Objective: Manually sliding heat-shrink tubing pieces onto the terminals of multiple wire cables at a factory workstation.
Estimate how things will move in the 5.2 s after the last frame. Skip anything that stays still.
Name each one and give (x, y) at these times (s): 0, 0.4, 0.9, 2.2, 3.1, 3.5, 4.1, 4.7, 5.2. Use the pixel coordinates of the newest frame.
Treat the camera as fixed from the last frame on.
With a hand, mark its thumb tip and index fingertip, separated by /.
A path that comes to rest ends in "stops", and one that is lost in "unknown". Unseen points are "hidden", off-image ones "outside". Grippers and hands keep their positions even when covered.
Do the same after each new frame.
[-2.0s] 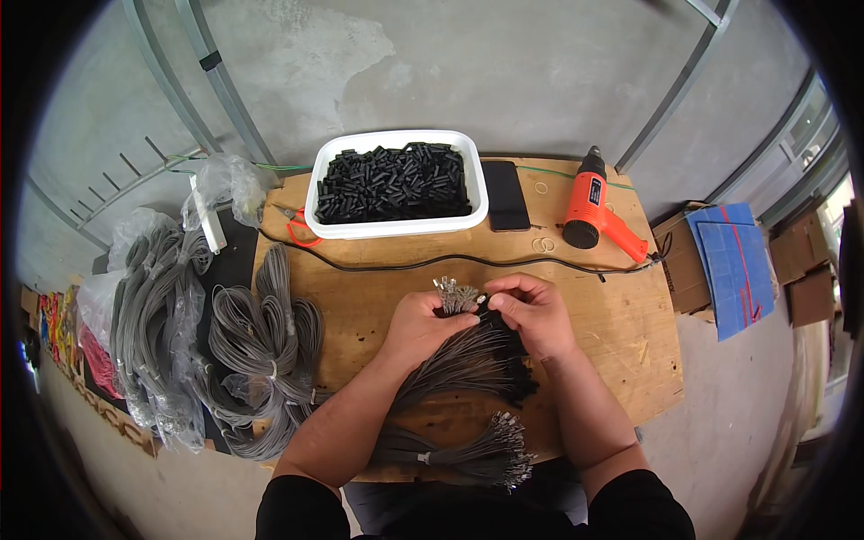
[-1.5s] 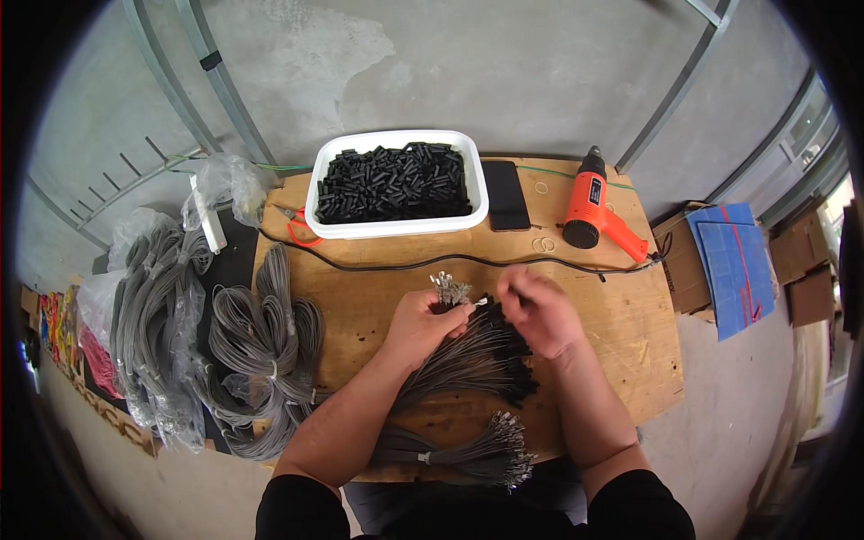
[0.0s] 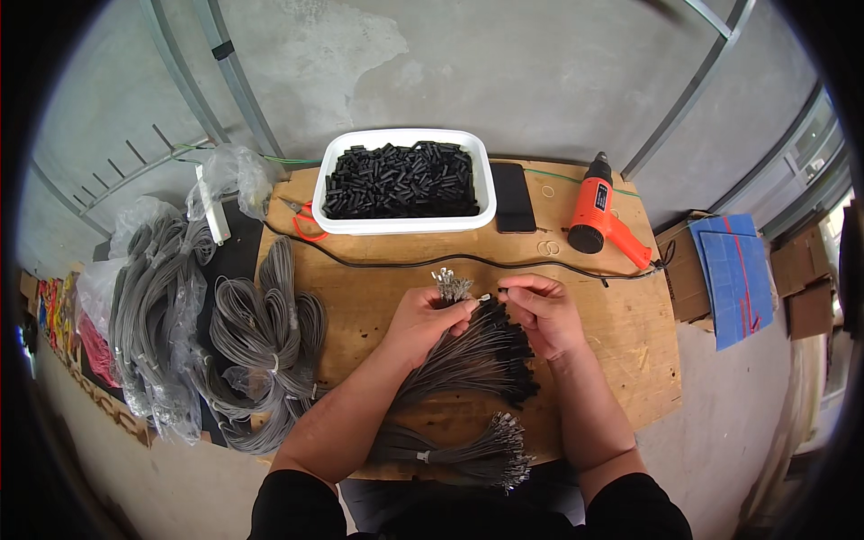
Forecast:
black heat-shrink tubing piece: (504, 290) (493, 294) (494, 298) (490, 306) hidden hidden hidden hidden hidden
black heat-shrink tubing piece: hidden hidden hidden hidden hidden hidden hidden (517, 281) (492, 299)
left hand: (473, 305)/(473, 304) (472, 304)/(472, 305) (476, 309)/(474, 313) (479, 312)/(475, 320) (481, 323)/(474, 315) (480, 325)/(477, 323) (473, 315)/(471, 313) (473, 314)/(472, 310) (470, 308)/(469, 306)
right hand: (513, 289)/(506, 283) (502, 298)/(501, 285) (505, 299)/(504, 294) (506, 295)/(501, 294) (488, 312)/(488, 305) (499, 306)/(497, 306) (532, 284)/(532, 270) (524, 279)/(522, 271) (502, 301)/(498, 291)

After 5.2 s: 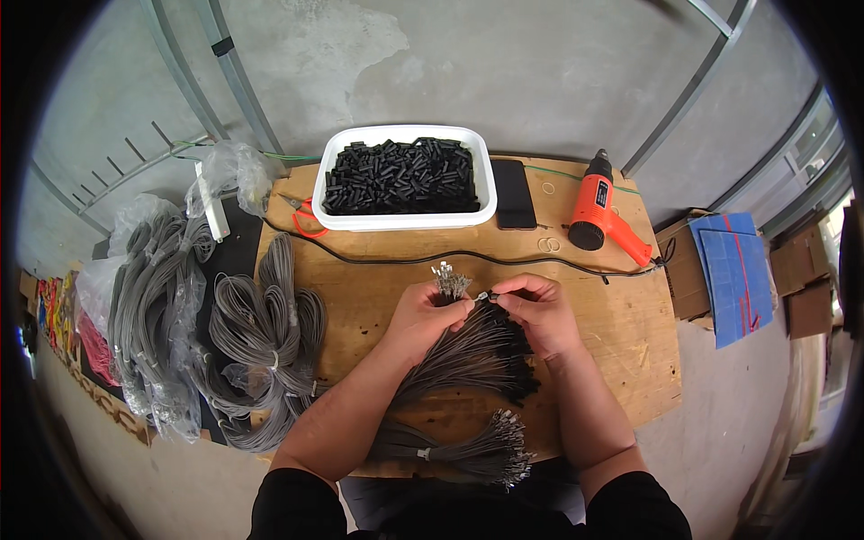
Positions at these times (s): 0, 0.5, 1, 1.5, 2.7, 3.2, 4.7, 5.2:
left hand: (470, 305)/(469, 303) (473, 305)/(472, 306) (475, 311)/(473, 311) (477, 314)/(476, 316) (480, 323)/(478, 319) (475, 317)/(476, 311) (473, 304)/(471, 302) (472, 301)/(470, 298)
right hand: (502, 297)/(498, 288) (501, 295)/(496, 283) (498, 298)/(495, 289) (518, 285)/(507, 290) (505, 297)/(499, 302) (505, 292)/(503, 282) (538, 268)/(531, 260) (522, 275)/(515, 263)

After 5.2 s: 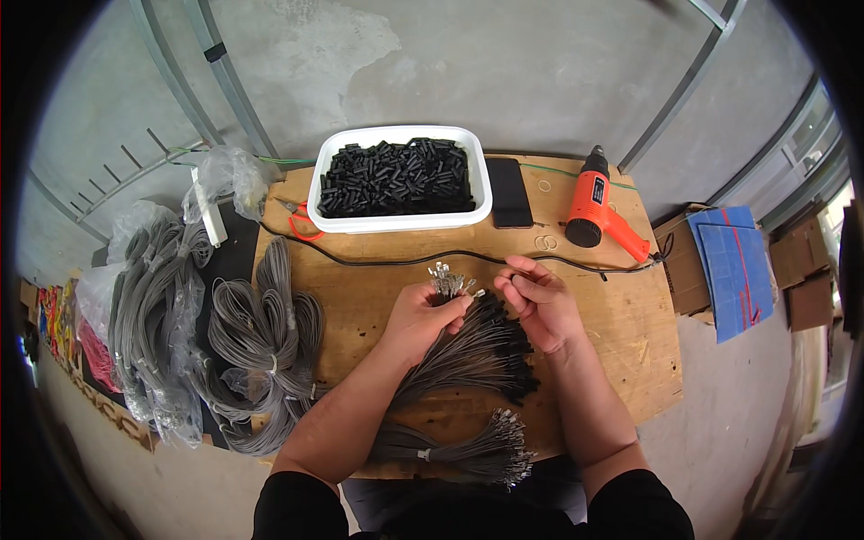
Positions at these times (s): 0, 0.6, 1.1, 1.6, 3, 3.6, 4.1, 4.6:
black heat-shrink tubing piece: (512, 277) (491, 293) (490, 293) (488, 297) (484, 297) hidden hidden hidden
right hand: (519, 274)/(512, 262) (502, 291)/(497, 281) (500, 294)/(499, 286) (499, 298)/(496, 290) (511, 281)/(506, 281) (494, 300)/(492, 298) (538, 264)/(526, 257) (529, 265)/(521, 278)

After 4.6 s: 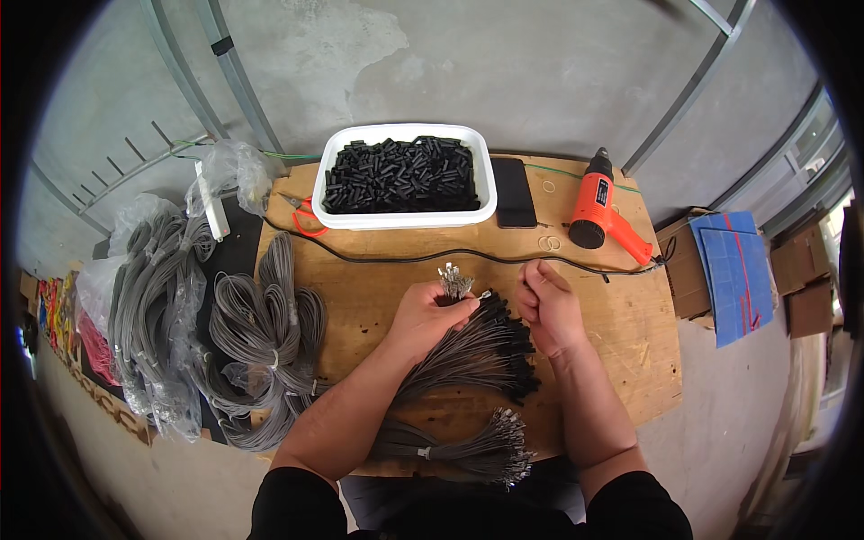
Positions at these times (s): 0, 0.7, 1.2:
right hand: (533, 265)/(525, 278) (505, 289)/(504, 282) (506, 291)/(501, 279)

